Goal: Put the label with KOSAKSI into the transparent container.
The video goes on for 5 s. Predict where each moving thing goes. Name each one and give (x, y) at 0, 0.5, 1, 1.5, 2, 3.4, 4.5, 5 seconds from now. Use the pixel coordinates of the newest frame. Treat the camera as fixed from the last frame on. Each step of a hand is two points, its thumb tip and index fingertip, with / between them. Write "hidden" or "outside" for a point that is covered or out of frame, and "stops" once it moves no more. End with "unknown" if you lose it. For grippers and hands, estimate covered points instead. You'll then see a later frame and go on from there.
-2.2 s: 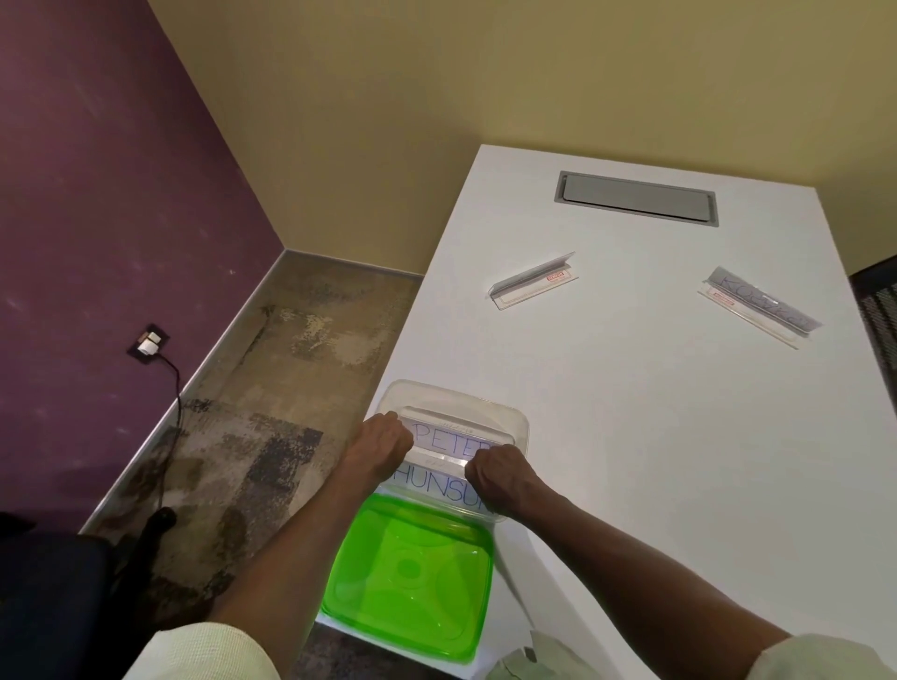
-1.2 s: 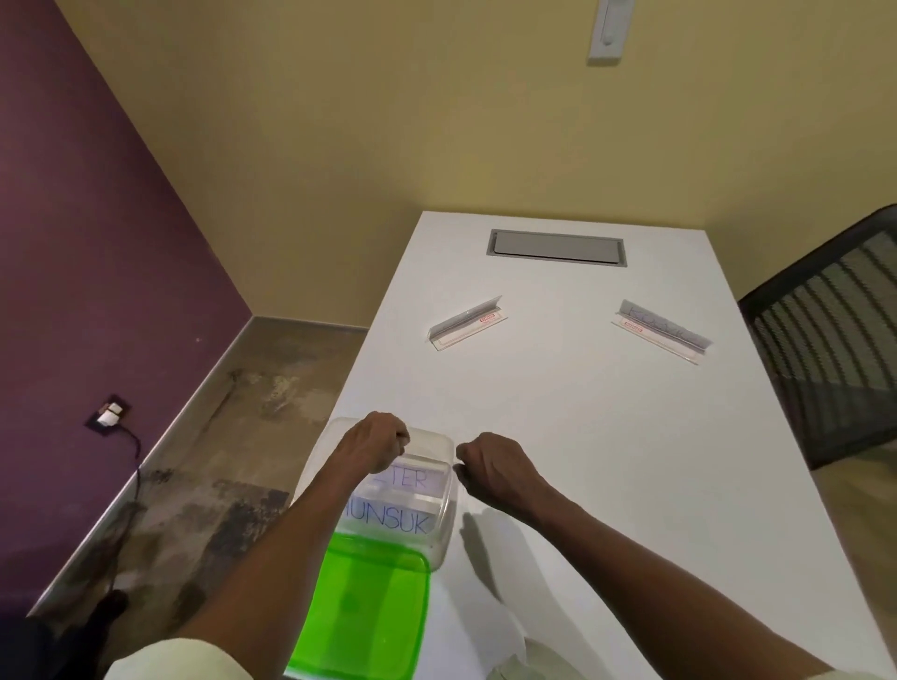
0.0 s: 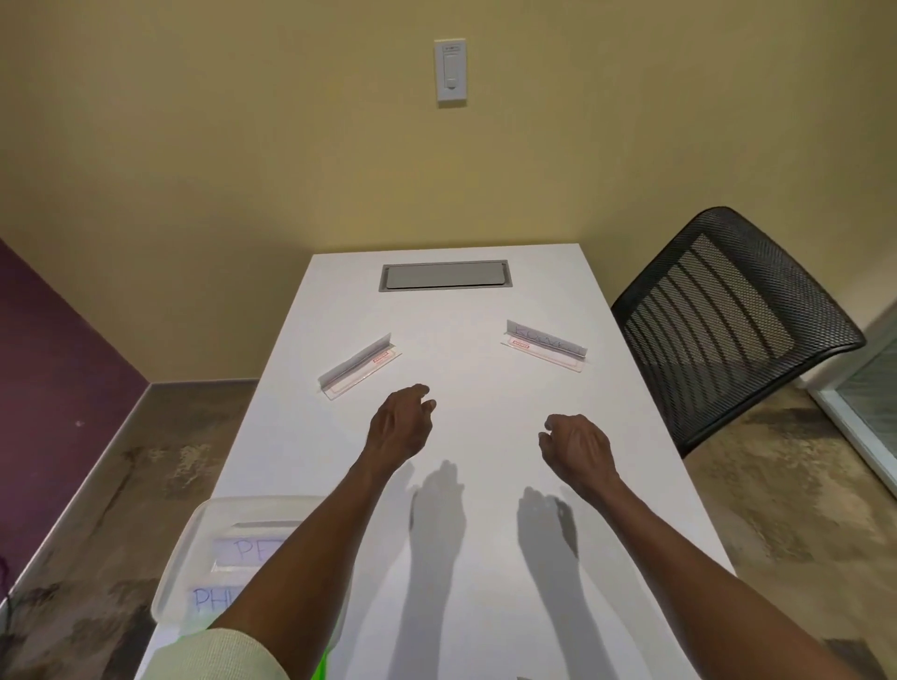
KOSAKSI name label: (544, 345) (544, 345) (544, 345) (544, 345) (544, 345) (529, 330) (514, 382) (513, 380)
left hand: (426, 399)/(422, 385) (439, 369)/(439, 364) (458, 338)/(457, 342) (476, 327)/(483, 327) (489, 316)/(495, 321) (486, 330)/(484, 326) (469, 386)/(470, 388) (459, 388)/(461, 378)
right hand: (554, 442)/(560, 445) (574, 404)/(579, 406) (581, 375)/(587, 380) (587, 359)/(593, 366) (605, 351)/(597, 354) (572, 346)/(570, 342) (558, 394)/(557, 393) (571, 389)/(572, 396)

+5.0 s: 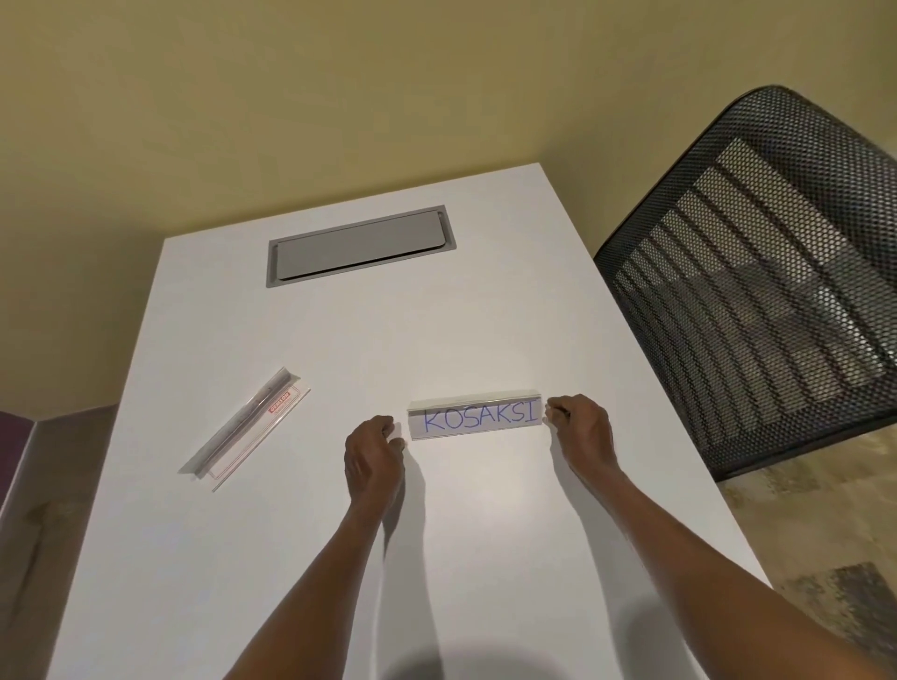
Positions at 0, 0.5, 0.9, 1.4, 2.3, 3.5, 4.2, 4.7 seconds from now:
KOSAKSI name label: (475, 415) (477, 415) (476, 416) (476, 417) (421, 440) outside outside outside
left hand: (397, 445)/(398, 427) (405, 454)/(412, 406) (414, 435)/(419, 402) (406, 415)/(416, 407) (312, 455)/(328, 423) outside outside outside
right hand: (559, 417)/(563, 429) (550, 411)/(534, 376) (541, 413)/(529, 386) (541, 412)/(532, 394) (509, 446)/(506, 428) outside outside outside

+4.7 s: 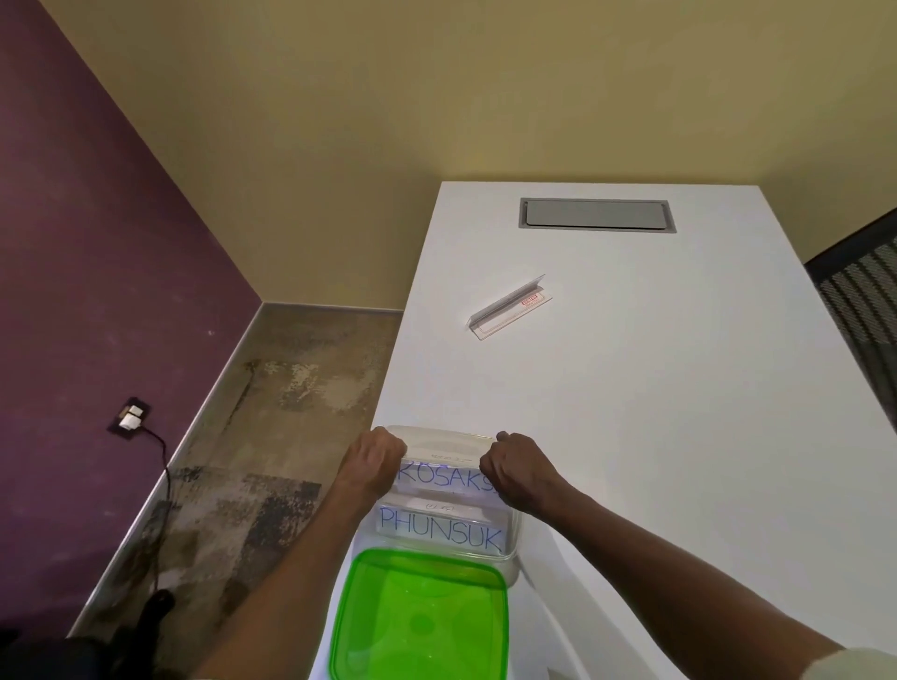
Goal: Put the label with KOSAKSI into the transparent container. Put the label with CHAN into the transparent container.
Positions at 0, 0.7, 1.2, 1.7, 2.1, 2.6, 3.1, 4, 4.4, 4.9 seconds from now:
KOSAKSI name label: (444, 477) (443, 478) (444, 480) (445, 481) (478, 487) stops
left hand: (366, 489)/(382, 482) (376, 487)/(387, 483) (400, 469)/(402, 473) (382, 498)/(400, 479) (439, 439)/(434, 434) (483, 408)/(496, 415) (497, 369)/(510, 376) (467, 315)/(474, 315) unknown
right hand: (526, 493)/(515, 493) (515, 485)/(503, 494) (515, 493)/(502, 496) (512, 495)/(501, 499) (528, 464)/(523, 466) (621, 422)/(624, 418) (657, 374)/(664, 359) (581, 287)/(582, 296) (566, 272)/(564, 280) (551, 272)/(548, 279)

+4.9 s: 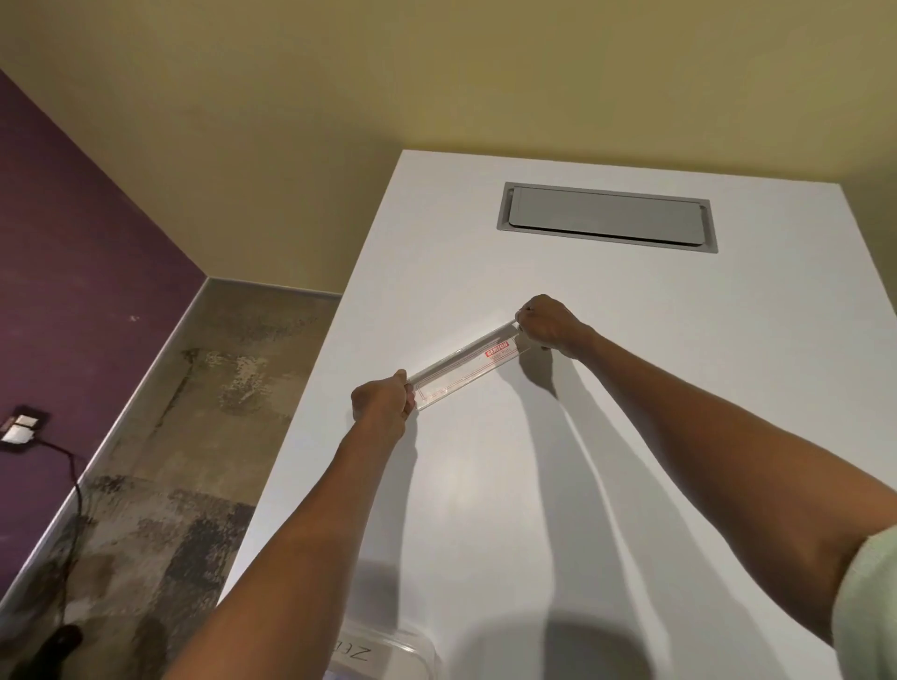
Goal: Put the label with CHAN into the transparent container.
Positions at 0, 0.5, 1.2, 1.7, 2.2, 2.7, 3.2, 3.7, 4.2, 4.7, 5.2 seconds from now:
CHAN name label: (464, 365) (479, 358) (534, 391) (534, 417) (536, 420) (536, 420) (535, 418) (536, 419) (539, 425) (542, 436) (532, 495)
left hand: (407, 374)/(408, 385) (417, 384)/(416, 378) (464, 418)/(466, 410) (461, 432)/(467, 426) (464, 435)/(468, 431) (458, 433)/(458, 395) unknown
right hand: (527, 317)/(523, 327) (552, 332)/(546, 338) (615, 408)/(623, 419) (614, 441)/(640, 454) (617, 448)/(635, 458) (620, 432)/(617, 389) (607, 435)/(601, 404) (618, 438)/(605, 416) (625, 443)/(612, 428) (636, 454)/(635, 440) (665, 535)/(663, 523)

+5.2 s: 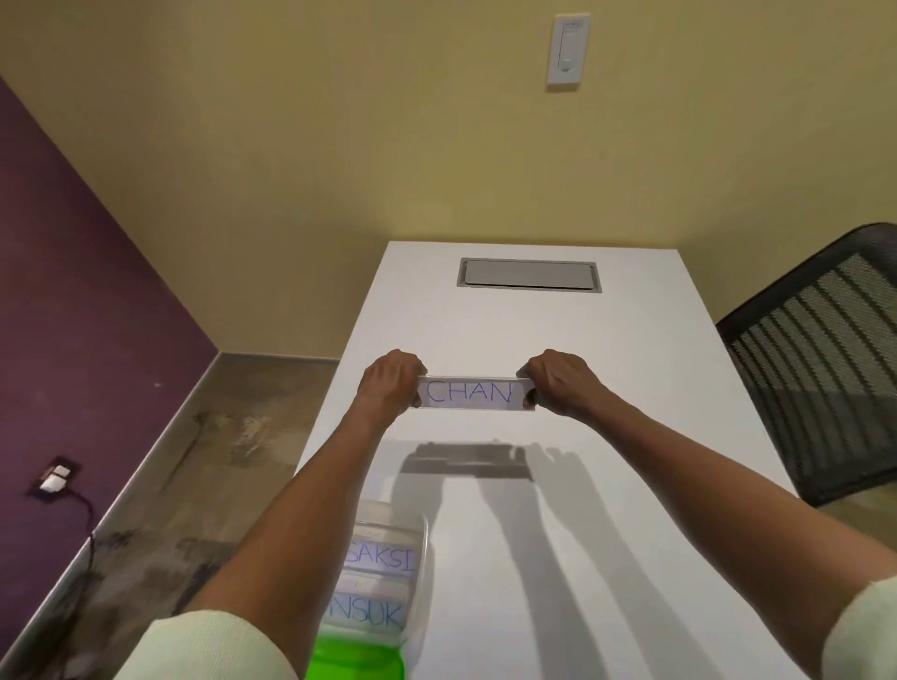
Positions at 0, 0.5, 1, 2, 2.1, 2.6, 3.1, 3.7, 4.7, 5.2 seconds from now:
CHAN name label: (472, 393) (451, 415) (391, 466) (347, 565) (346, 573) (347, 596) (351, 600) (344, 597) (534, 460) (534, 460)
left hand: (410, 399)/(417, 384) (372, 431)/(389, 407) (296, 474)/(320, 471) (266, 557)/(286, 542) (269, 560)/(289, 544) (276, 568)/(290, 566) (283, 567)/(295, 567) (276, 565)/(292, 559) (256, 546)/(263, 552) (256, 559)/(267, 557)
right hand: (538, 400)/(537, 394) (517, 438)/(515, 425) (447, 498)/(453, 475) (387, 591)/(395, 555) (386, 591)/(393, 560) (407, 608)/(401, 604) (411, 618)/(404, 603) (399, 624)/(402, 603) (424, 563)/(426, 585) (426, 570)/(423, 583)

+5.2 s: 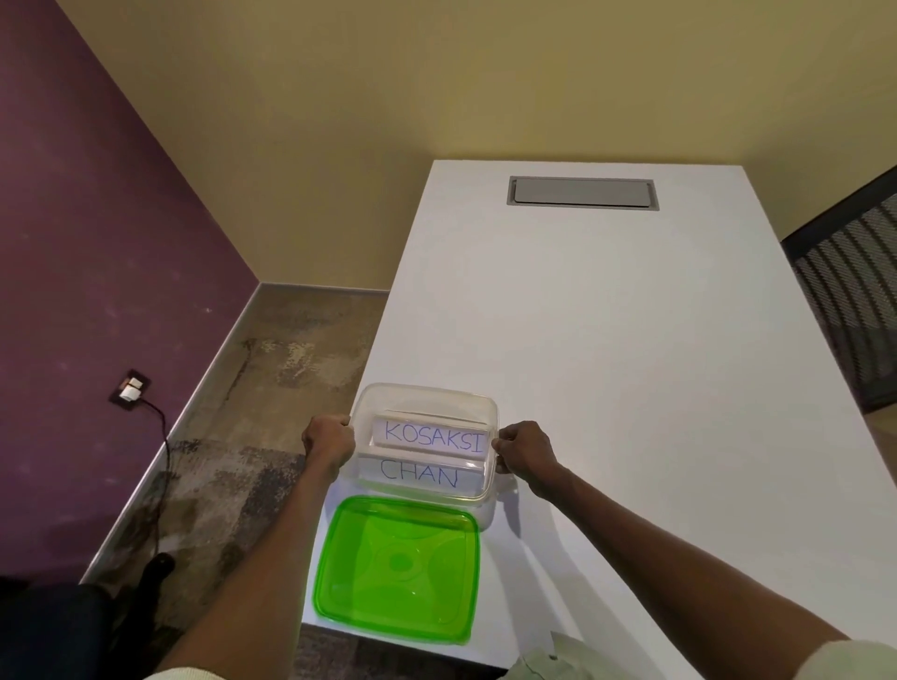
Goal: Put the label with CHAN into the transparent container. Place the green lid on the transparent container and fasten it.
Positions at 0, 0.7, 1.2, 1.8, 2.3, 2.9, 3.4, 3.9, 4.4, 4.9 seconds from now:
transparent plastic container: (425, 446) (515, 378) (586, 343) (602, 337) stops
left hand: (345, 435)/(357, 432) (438, 370)/(445, 366) (508, 338)/(524, 334) (534, 328)/(547, 328) (534, 329)/(554, 323) (509, 312)/(511, 309) (458, 342)/(460, 337) (382, 430)/(383, 426) (333, 509)/(331, 492) (342, 520)/(328, 508)
right hand: (500, 446)/(497, 457) (603, 373)/(610, 384) (672, 341)/(674, 347) (681, 336)/(692, 333) (682, 339)/(692, 336) (695, 312)/(697, 309) (632, 321)/(628, 310) (525, 411)/(521, 399) (478, 507)/(495, 503) (481, 527)/(490, 528)

